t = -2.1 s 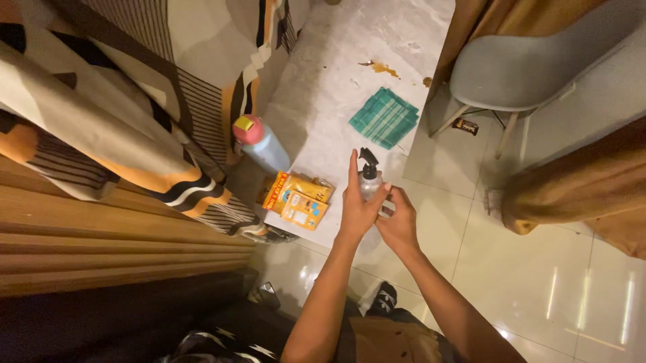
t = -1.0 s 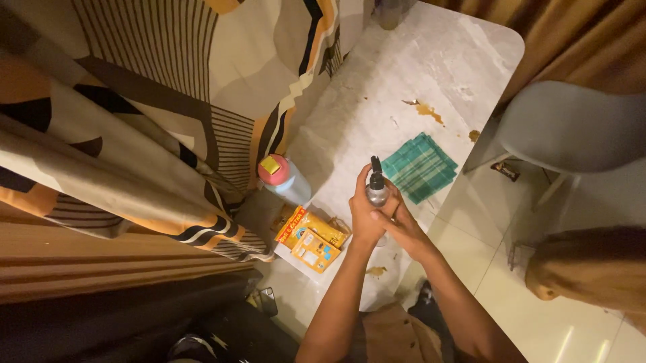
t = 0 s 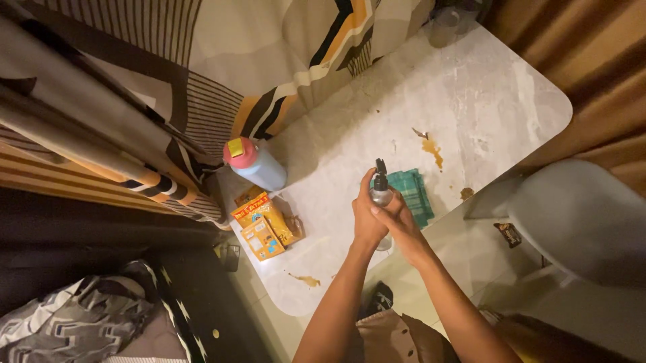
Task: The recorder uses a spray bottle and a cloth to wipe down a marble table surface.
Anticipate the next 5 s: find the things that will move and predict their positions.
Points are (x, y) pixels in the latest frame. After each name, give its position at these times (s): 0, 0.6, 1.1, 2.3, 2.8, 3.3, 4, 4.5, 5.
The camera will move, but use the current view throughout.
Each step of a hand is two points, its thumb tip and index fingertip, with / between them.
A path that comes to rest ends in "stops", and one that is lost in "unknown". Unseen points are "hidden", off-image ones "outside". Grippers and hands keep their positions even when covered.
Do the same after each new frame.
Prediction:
clear spray bottle with black trigger: (381, 194) (364, 174) (359, 155) (427, 124) (428, 126) (398, 138) (353, 150) (380, 150) (393, 154)
left hand: (398, 198)/(376, 170) (381, 176)/(363, 151) (373, 157)/(357, 132) (448, 121)/(422, 106) (446, 126)/(423, 105) (414, 140)/(393, 118) (367, 153)/(352, 130) (397, 146)/(375, 130) (410, 150)/(387, 132)
right hand: (375, 208)/(379, 185) (357, 186)/(362, 169) (350, 165)/(356, 154) (426, 133)/(423, 121) (426, 136)/(423, 125) (391, 147)/(393, 135) (346, 159)/(350, 148) (376, 161)/(378, 148) (390, 167)/(391, 153)

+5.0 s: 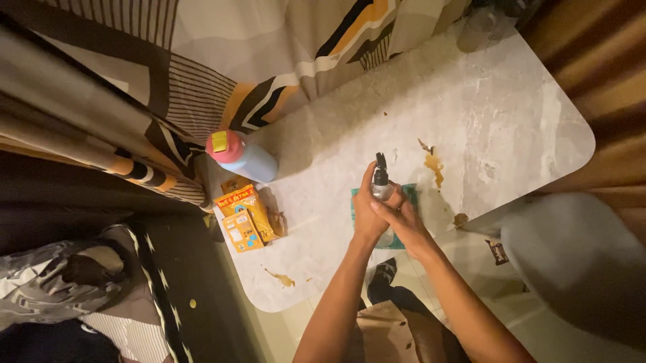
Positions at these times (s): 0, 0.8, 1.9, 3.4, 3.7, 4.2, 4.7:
clear spray bottle with black trigger: (382, 189) (321, 199) (321, 217) (428, 239) (434, 243) (415, 245) (384, 258)
left hand: (400, 189)/(379, 162) (336, 204)/(325, 174) (334, 225)/(328, 190) (444, 245)/(421, 214) (453, 250)/(429, 217) (431, 252)/(413, 219) (399, 269)/(388, 231)
right hand: (376, 204)/(381, 183) (311, 213)/(324, 194) (310, 229)/(324, 210) (421, 254)/(424, 233) (427, 258)/(432, 236) (405, 258)/(410, 238) (372, 270)/(383, 249)

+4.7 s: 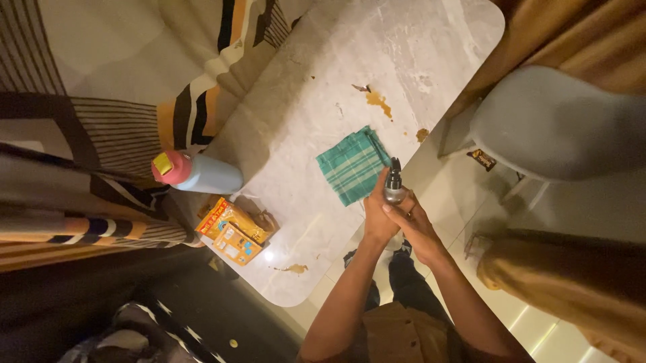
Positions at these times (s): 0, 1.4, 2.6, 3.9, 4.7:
clear spray bottle with black trigger: (394, 193) (342, 178) (318, 147) (309, 168) (309, 168)
green plaid cloth: (354, 165) (354, 165) (354, 165) (356, 164) (440, 137)
left hand: (412, 197)/(387, 168) (353, 177)/(333, 161) (331, 146)/(311, 130) (359, 174)/(360, 163) (428, 140)/(419, 127)
right hand: (387, 207)/(389, 188) (338, 195)/(346, 164) (345, 164)/(345, 142) (367, 184)/(361, 169) (464, 131)/(463, 115)

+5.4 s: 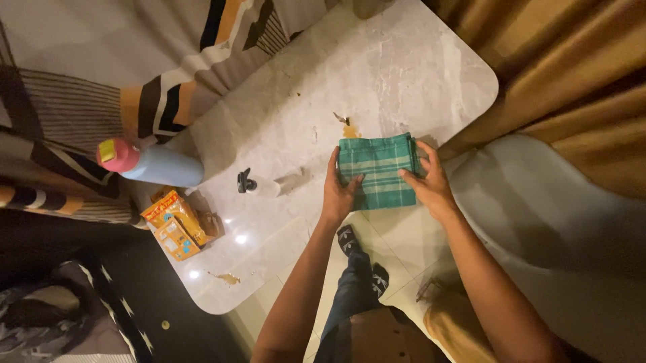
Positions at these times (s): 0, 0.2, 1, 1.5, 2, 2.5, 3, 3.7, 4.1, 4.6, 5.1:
green plaid cloth: (378, 172) (372, 157) (374, 118) (405, 120) (407, 119) (407, 118) (409, 125) (408, 143) (389, 153) (371, 151) (363, 134)
left hand: (361, 177)/(338, 146) (355, 162)/(332, 131) (353, 122)/(332, 93) (388, 129)/(369, 103) (407, 122)/(395, 102) (412, 119)/(397, 104) (413, 129)/(399, 111) (409, 149)/(402, 127) (387, 158)/(383, 136) (380, 157)/(361, 140) (375, 141)/(352, 125)
right hand: (400, 173)/(418, 142) (392, 158)/(412, 126) (400, 121)/(406, 87) (435, 120)/(424, 95) (416, 118)/(412, 95) (414, 117)/(406, 98) (414, 127)/(409, 106) (409, 149)/(411, 124) (386, 159)/(394, 135) (376, 154)/(369, 132) (370, 138)/(357, 118)

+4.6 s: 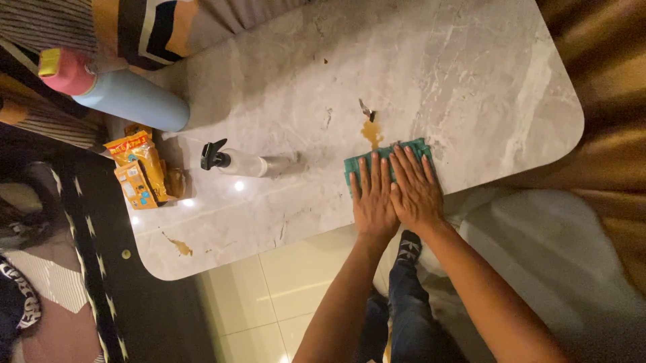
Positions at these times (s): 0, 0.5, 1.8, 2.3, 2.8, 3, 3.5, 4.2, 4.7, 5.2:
green plaid cloth: (391, 175) (389, 151) (396, 172) (369, 159) (369, 107) (379, 102) (410, 123) (431, 118) (407, 77) (375, 91)
small foil wrapper scrap: (367, 111) (367, 111) (382, 135) (342, 134) (349, 80) (357, 73) (358, 71) (358, 71) (357, 74) (332, 112)
left hand: (399, 188)/(382, 159) (399, 165)/(378, 137) (396, 184)/(391, 155) (386, 163)/(350, 149) (381, 114)/(356, 94) (386, 108)/(369, 84) (406, 132)/(411, 103) (425, 134)/(441, 104) (402, 88)/(407, 58) (380, 101)/(364, 76)
right hand: (395, 184)/(395, 153) (395, 160)/(388, 130) (396, 184)/(400, 149) (375, 167)/(352, 144) (377, 109)/(361, 87) (384, 104)/(375, 79) (407, 129)/(419, 99) (419, 126)/(450, 105) (402, 84)/(417, 53) (376, 101)/(370, 70)

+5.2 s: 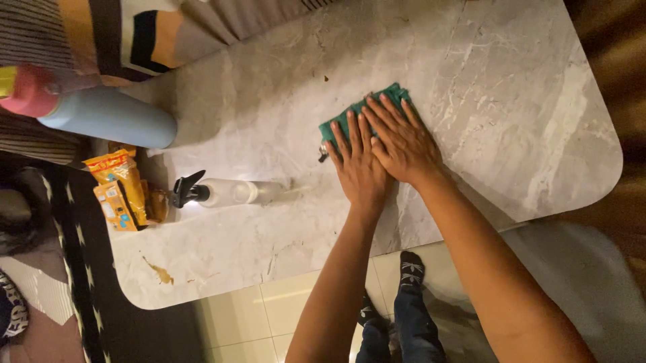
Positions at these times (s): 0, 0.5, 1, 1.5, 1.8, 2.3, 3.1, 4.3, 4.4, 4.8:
green plaid cloth: (372, 130) (377, 179) (408, 192) (420, 160) (418, 148) (414, 127) (380, 85) (404, 139) (403, 139) (399, 116)
left hand: (378, 142)/(361, 113) (389, 195)/(365, 161) (403, 203)/(409, 169) (412, 174)/(423, 143) (410, 161)/(422, 131) (407, 139)/(417, 109) (384, 97)/(368, 68) (407, 150)/(396, 116) (408, 150)/(395, 116) (403, 124)/(390, 93)
right hand: (374, 141)/(367, 106) (378, 190)/(373, 155) (401, 201)/(419, 167) (407, 171)/(435, 141) (406, 159)/(434, 130) (403, 138)/(429, 107) (380, 95)/(378, 60) (405, 149)/(406, 112) (403, 147)/(405, 112) (401, 125)/(401, 89)

